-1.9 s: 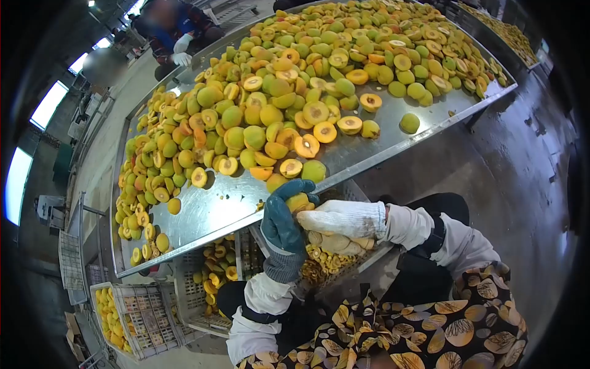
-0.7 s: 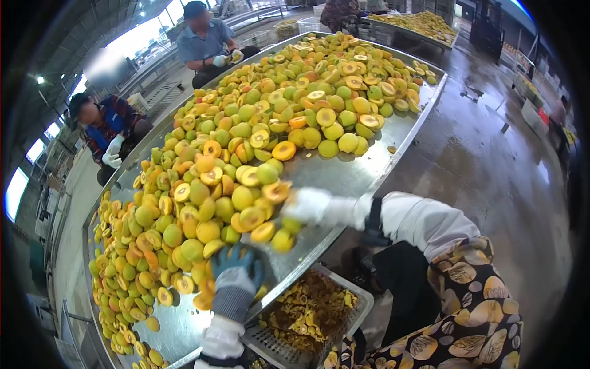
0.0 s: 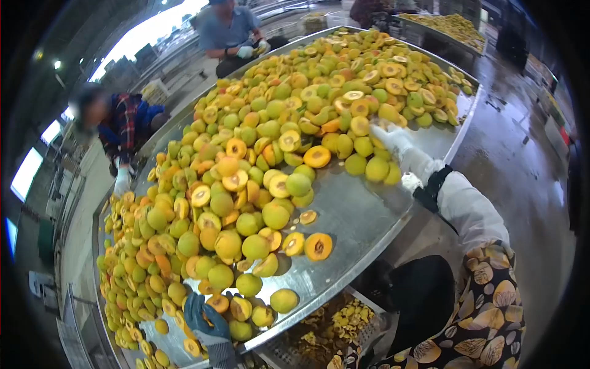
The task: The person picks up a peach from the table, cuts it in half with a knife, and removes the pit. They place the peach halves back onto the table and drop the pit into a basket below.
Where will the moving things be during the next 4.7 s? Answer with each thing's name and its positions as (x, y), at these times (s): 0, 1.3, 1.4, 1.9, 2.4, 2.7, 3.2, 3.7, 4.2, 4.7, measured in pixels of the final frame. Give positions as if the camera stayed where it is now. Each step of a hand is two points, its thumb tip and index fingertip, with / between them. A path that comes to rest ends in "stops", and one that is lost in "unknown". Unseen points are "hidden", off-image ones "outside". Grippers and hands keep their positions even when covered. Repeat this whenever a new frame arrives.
small pitting knife: hidden hidden hidden (269, 368) (274, 365) (277, 367) outside (287, 361) (269, 368) (276, 363)
orange peach half: hidden hidden (232, 303) (255, 365) (265, 368) (266, 364) outside hidden hidden hidden
green-skinned peach half: hidden hidden hidden (230, 348) (230, 348) (230, 348) (230, 348) (189, 339) (257, 366) (263, 368)
left hand: (206, 306)/(200, 300) (206, 314)/(206, 298) (212, 309)/(224, 286) (227, 365)/(242, 342) outside/(255, 348) outside/(259, 345) outside/(239, 354) (192, 337)/(181, 338) (237, 365)/(241, 348) outside/(253, 352)
right hand: (369, 131)/(376, 129) (244, 271)/(232, 252) (244, 321)/(222, 310) outside/(284, 364) outside/(290, 367) outside outside outside/(309, 362) outside outside/(290, 365)

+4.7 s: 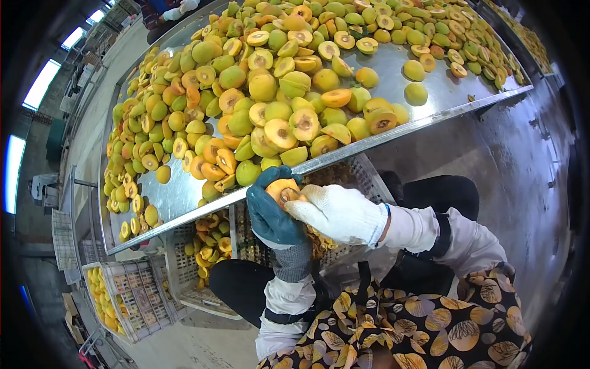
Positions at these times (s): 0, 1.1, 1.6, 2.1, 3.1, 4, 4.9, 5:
small pitting knife: (297, 196) (314, 212) (319, 186) (315, 173) (310, 202) (300, 200) stops
large yellow peach half: (280, 135) (280, 135) (281, 135) (279, 153) (280, 199) (286, 193) stops
left hand: (265, 194)/(275, 173) (199, 210)/(198, 216) (292, 140)/(269, 134) (281, 157)/(264, 134) (292, 194)/(270, 177) (271, 203)/(267, 178) (277, 196)/(262, 176) (287, 192)/(261, 175)
right hand: (289, 210)/(308, 209) (318, 224)/(335, 208) (318, 201)/(336, 192) (316, 173)/(325, 203) (315, 218)/(328, 205) (299, 212)/(309, 208) (295, 219)/(308, 205) (296, 218)/(310, 205)

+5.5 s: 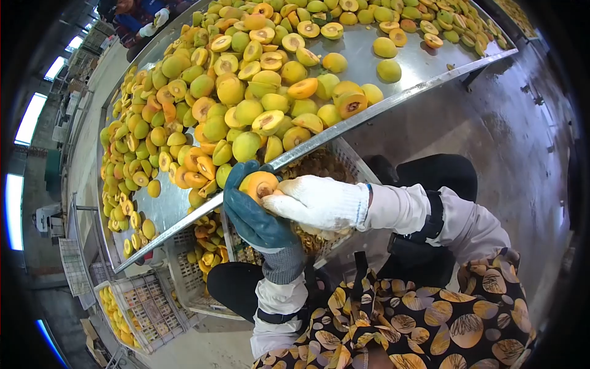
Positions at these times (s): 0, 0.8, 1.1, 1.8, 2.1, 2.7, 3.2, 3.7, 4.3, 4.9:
small pitting knife: (271, 194) hidden hidden hidden hidden (296, 214) (256, 195) (275, 186) hidden hidden
large yellow peach half: (259, 187) (282, 175) (295, 183) (268, 227) hidden hidden hidden hidden hidden hidden
orange-fleshed peach half: (195, 180) (195, 180) (195, 180) (195, 180) (195, 180) (187, 177) (230, 187) (267, 184) (254, 172) (250, 166)
left hand: (242, 192)/(243, 170) (261, 178)/(275, 154) (274, 181)/(291, 165) (251, 224)/(261, 205) (182, 236)/(180, 232) (189, 172)/(189, 180) (234, 191)/(224, 173) (242, 179)/(260, 161) (228, 180)/(249, 161) (220, 173)/(242, 147)
right hand: (266, 203)/(286, 213) (290, 187)/(304, 219) (290, 199)/(310, 231) (276, 237)/(290, 253) (308, 222)/(320, 206) (302, 230)/(315, 214) (260, 197)/(274, 231) (274, 204)/(295, 191) (258, 183)/(297, 215) (255, 175)/(281, 209)

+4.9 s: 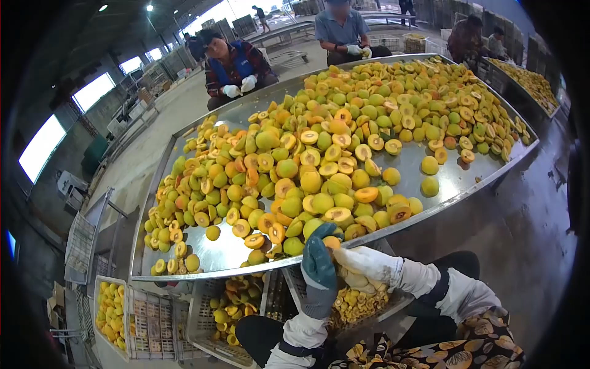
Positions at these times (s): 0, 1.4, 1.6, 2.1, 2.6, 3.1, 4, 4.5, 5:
small pitting knife: hidden (321, 283) (346, 277) (329, 264) (330, 262) (332, 263) (339, 258) (341, 273) (342, 283)
orange-fleshed peach half: (331, 244) (306, 263) hidden hidden hidden hidden hidden hidden hidden
red-blushed peach half: (254, 241) (254, 241) (254, 241) (253, 237) (318, 257) (323, 255) (331, 251) (337, 255) hidden
left hand: (315, 242)/(328, 229) (283, 246)/(308, 243) (234, 263)/(236, 269) (261, 232)/(254, 228) (293, 249)/(313, 239) (302, 250)/(317, 241) (315, 246)/(328, 239) (320, 244)/(339, 243) (236, 265)/(230, 269)
right hand: (337, 249)/(345, 276) (331, 283)/(350, 294) (342, 283)/(356, 280) (328, 272)/(338, 282) (328, 271)/(341, 269) (327, 275)/(333, 273) (338, 261)/(346, 289) (341, 260)/(347, 286) (341, 292)/(358, 286)

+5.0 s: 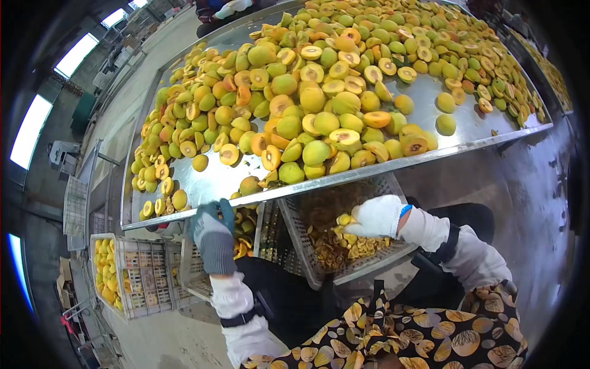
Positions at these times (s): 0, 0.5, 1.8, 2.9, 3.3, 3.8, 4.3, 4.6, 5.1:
small pitting knife: (347, 220) (332, 211) (340, 200) (340, 228) (327, 194) (346, 198) (342, 192) (338, 195) (339, 199)
yellow peach half: (230, 154) (247, 165) (335, 193) hidden hidden hidden hidden hidden hidden
yellow peach half: (221, 142) (221, 142) (221, 142) (220, 149) (262, 173) (329, 193) (340, 190) (337, 188) (341, 191)
left hand: (224, 198)/(217, 204) (246, 156)/(251, 153) (312, 188)/(330, 174) (216, 150)/(198, 151) (257, 165)/(261, 162) (302, 177)/(329, 172) (313, 183)/(328, 167) (303, 190)/(320, 173) (313, 189)/(326, 175)
right hand: (346, 231)/(364, 225) (336, 215)/(346, 237) (341, 204)/(346, 233) (341, 238)/(358, 231) (334, 195)/(335, 229) (342, 210)/(355, 207) (342, 207)/(337, 208) (337, 206)/(349, 207) (342, 201)/(350, 233)

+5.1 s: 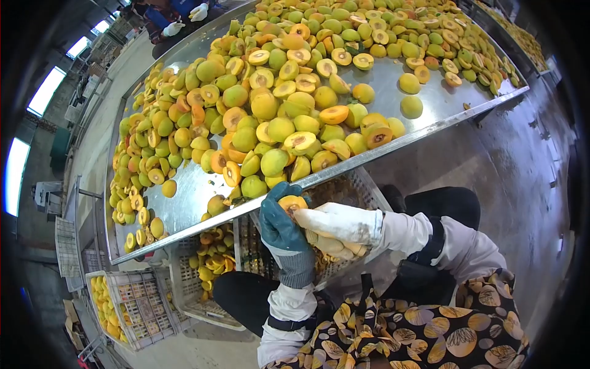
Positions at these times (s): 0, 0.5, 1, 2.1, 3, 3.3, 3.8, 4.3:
small pitting knife: (297, 211) (300, 221) (318, 229) (298, 208) (291, 216) (288, 219) (293, 215) (317, 221)
yellow-green peach half: (217, 205) (217, 205) hidden (285, 209) (304, 209) (283, 210) (267, 210) hidden
orange peach half: (231, 173) (231, 173) (231, 173) (231, 173) (231, 173) (231, 173) (231, 173) (225, 148)
left hand: (265, 206)/(282, 187) (267, 196)/(303, 190) (221, 196)/(204, 201) (296, 200)/(278, 190) (280, 193)/(312, 196) (254, 196)/(289, 196) (235, 195)/(265, 189) (229, 145)/(212, 146)
right hand: (299, 214)/(315, 243) (302, 231)/(328, 248) (319, 240)/(337, 231) (295, 221)/(315, 217) (312, 212)/(327, 246) (291, 228)/(311, 248) (296, 231)/(313, 210) (317, 237)/(332, 221)

